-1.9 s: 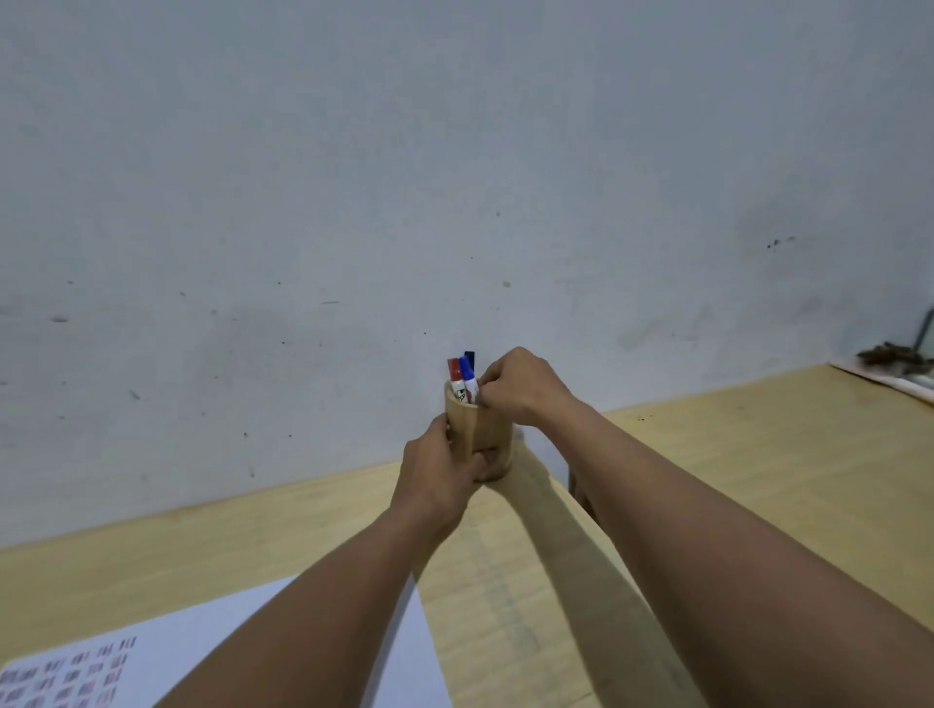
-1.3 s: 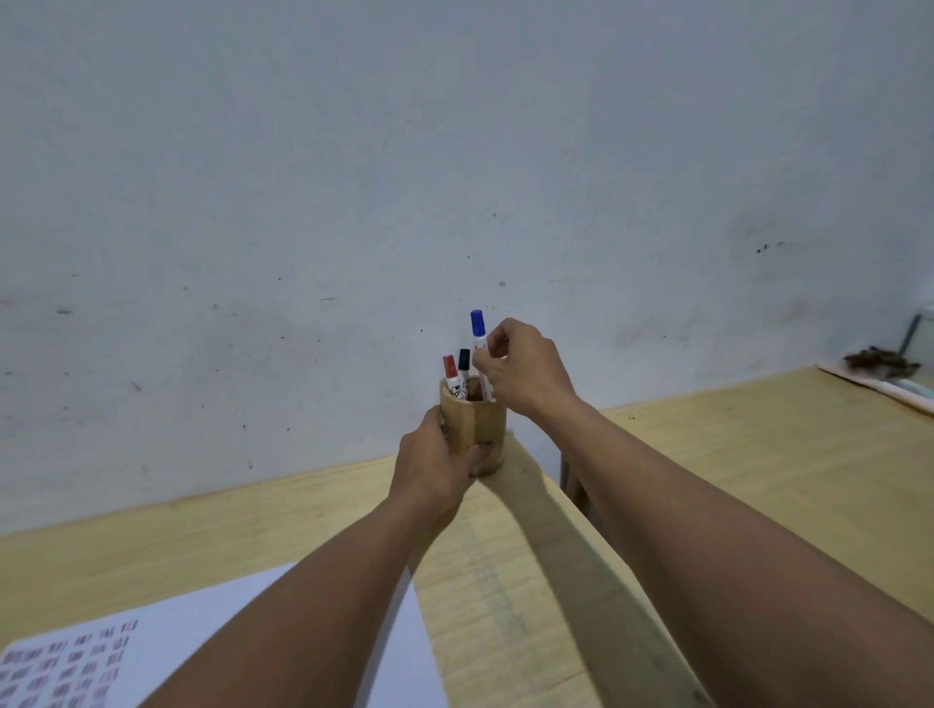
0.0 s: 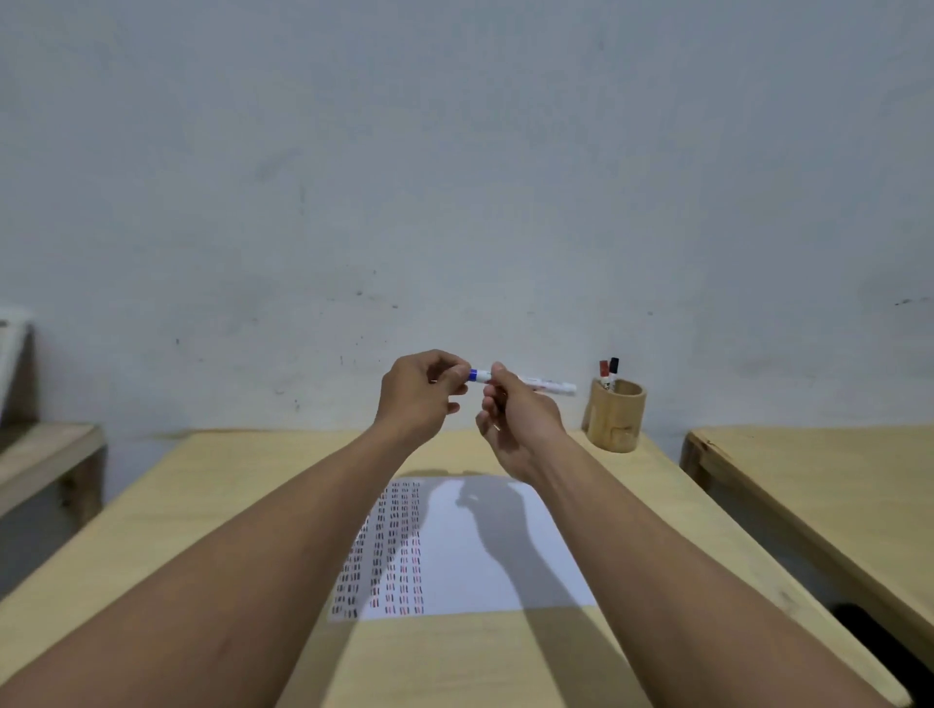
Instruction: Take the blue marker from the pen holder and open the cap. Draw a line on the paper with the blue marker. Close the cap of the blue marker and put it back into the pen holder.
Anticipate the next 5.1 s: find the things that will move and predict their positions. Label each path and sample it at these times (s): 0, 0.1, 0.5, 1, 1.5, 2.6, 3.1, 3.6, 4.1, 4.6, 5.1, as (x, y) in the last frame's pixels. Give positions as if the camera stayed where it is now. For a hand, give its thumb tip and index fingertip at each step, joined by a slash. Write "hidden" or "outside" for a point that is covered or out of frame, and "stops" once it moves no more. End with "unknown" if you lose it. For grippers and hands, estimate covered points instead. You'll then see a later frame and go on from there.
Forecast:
blue marker: (521, 381) (513, 383) (485, 409) (477, 420) (458, 445) (470, 437) (459, 420) (497, 395) (506, 393) (514, 390) (630, 361)
blue marker cap: (468, 375) (452, 377) (370, 450) (354, 463) (338, 475) (337, 475) (376, 435) (434, 397) (453, 390) (486, 372) (626, 323)
left hand: (458, 369)/(467, 375) (443, 369)/(452, 378) (369, 443)/(368, 447) (344, 468)/(344, 447) (323, 497)/(317, 477) (331, 469)/(328, 436) (369, 430)/(380, 432) (427, 400)/(435, 400) (447, 394)/(452, 394) (476, 368)/(487, 368) (569, 372)/(566, 368)
right hand: (493, 367)/(485, 381) (483, 372)/(477, 380) (458, 405)/(453, 413) (443, 421)/(441, 435) (435, 457)/(439, 474) (441, 442)/(445, 457) (437, 420)/(434, 431) (470, 388)/(466, 396) (480, 381)/(478, 394) (510, 396)/(506, 393) (622, 354)/(620, 371)

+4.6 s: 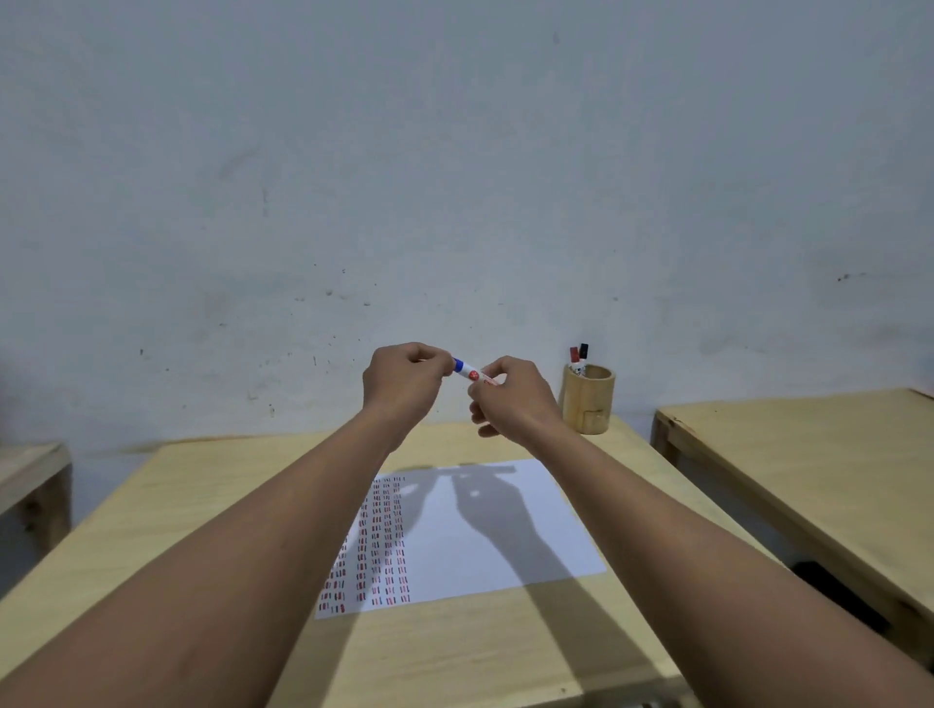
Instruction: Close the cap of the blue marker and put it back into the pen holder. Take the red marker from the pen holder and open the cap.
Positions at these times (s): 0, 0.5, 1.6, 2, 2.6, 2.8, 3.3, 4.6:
blue marker: (485, 381) (595, 347) (591, 368) hidden hidden hidden (595, 367) (595, 367)
blue marker cap: (457, 365) (585, 311) (591, 350) (601, 349) stops
red marker: (575, 368) (575, 368) (575, 368) (579, 364) (570, 326) (539, 346) (513, 357) (455, 404)
red marker cap: (574, 355) (574, 355) (574, 355) (578, 349) (560, 298) (520, 334) (468, 349) hidden
left hand: (447, 362)/(458, 361) (540, 360)/(537, 357) (591, 419)/(577, 394) (573, 417)/(574, 393) (520, 367)/(527, 343) (501, 348)/(509, 330) (460, 345)/(466, 345) (311, 478)/(324, 470)
right hand: (483, 387)/(479, 384) (589, 340)/(588, 357) (592, 365)/(591, 366) (584, 360)/(585, 372) (563, 307)/(568, 315) (532, 337)/(534, 340) (491, 344)/(482, 382) (426, 423)/(424, 428)

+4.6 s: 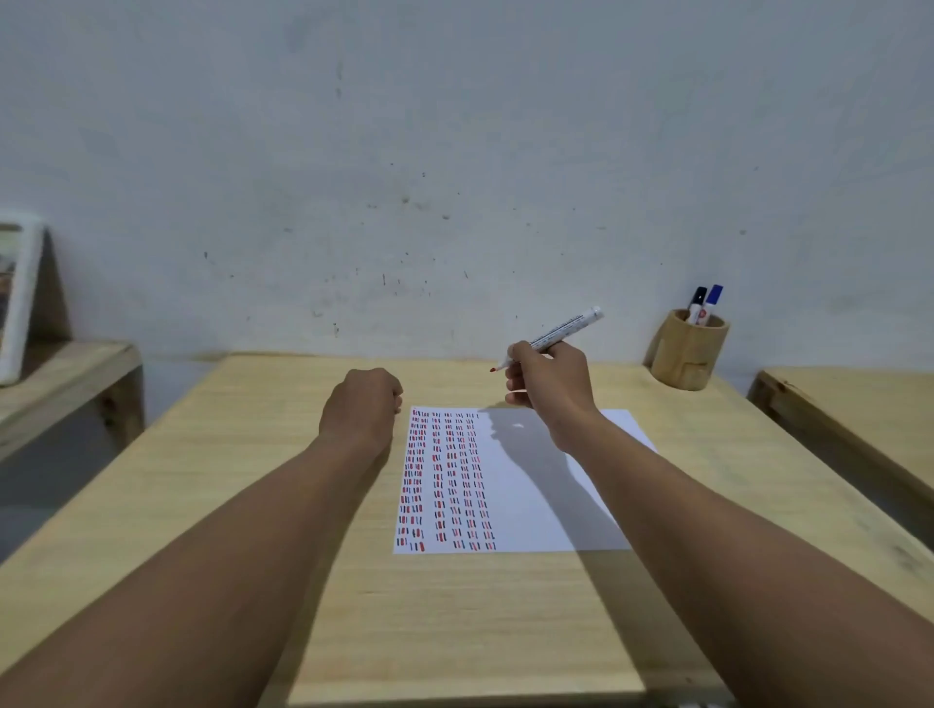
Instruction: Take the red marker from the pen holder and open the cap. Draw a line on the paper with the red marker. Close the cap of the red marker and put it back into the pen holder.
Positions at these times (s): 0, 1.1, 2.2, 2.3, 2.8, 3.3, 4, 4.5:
red marker: (549, 339) (521, 383) (539, 356) (541, 352) (590, 311) (621, 299) (639, 293) (721, 280)
red marker cap: hidden (392, 404) hidden hidden (520, 306) (557, 292) (608, 268) (719, 235)
left hand: (381, 404)/(396, 397) (381, 431)/(369, 411) (408, 378)/(408, 376) (430, 357)/(430, 353) (515, 302)/(520, 303) (551, 283)/(559, 289) (610, 237)/(616, 258) (674, 301)/(656, 293)
right hand: (514, 357)/(511, 363) (489, 400)/(498, 424) (516, 359)/(511, 367) (516, 350)/(511, 360) (560, 301)/(559, 312) (590, 281)/(589, 301) (630, 300)/(628, 301) (719, 268)/(709, 282)

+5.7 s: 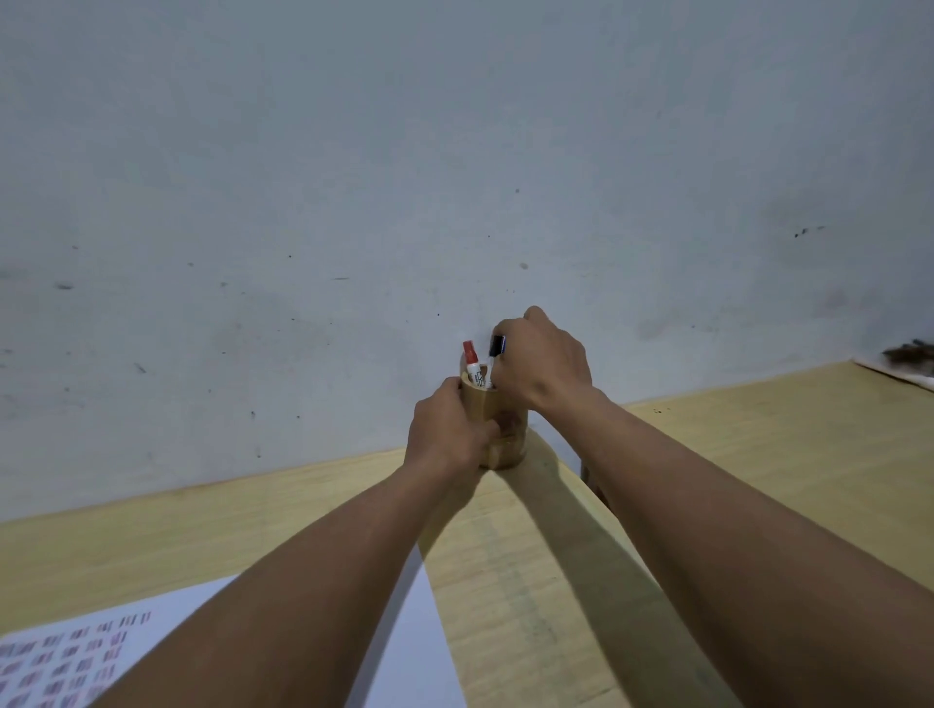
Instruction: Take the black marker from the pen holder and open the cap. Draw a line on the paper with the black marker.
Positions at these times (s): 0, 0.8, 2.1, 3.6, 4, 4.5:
black marker: (492, 369) (505, 363) (308, 381) (218, 522) (224, 533) (223, 534)
black marker cap: (496, 346) (510, 329) (196, 377) outside stops
left hand: (498, 422)/(480, 395) (505, 415)/(483, 390) (167, 366)/(191, 369) outside outside outside
right hand: (505, 358)/(500, 351) (505, 347)/(507, 351) (224, 356)/(198, 411) (152, 555)/(172, 573) (162, 573)/(185, 599) (165, 577)/(194, 599)

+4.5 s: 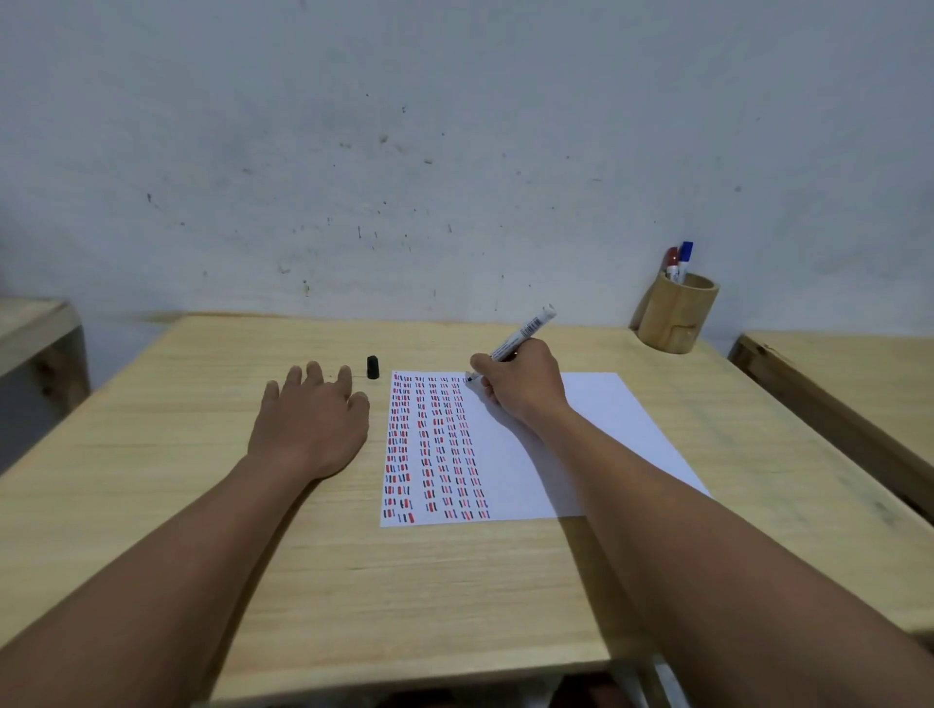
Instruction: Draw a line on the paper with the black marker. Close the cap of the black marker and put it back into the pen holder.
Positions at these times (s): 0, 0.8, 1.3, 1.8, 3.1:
black marker: (512, 343) (538, 326) (593, 282) (614, 266) (720, 240)
black marker cap: (372, 366) (397, 346) (506, 276) (533, 260) (737, 185)
left hand: (353, 390)/(341, 365) (391, 339)/(394, 339) (501, 267)/(506, 268) (526, 249)/(529, 257) (653, 245)/(644, 247)
right hand: (480, 360)/(489, 379) (513, 325)/(507, 337) (571, 269)/(561, 283) (592, 251)/(581, 268) (719, 231)/(710, 239)

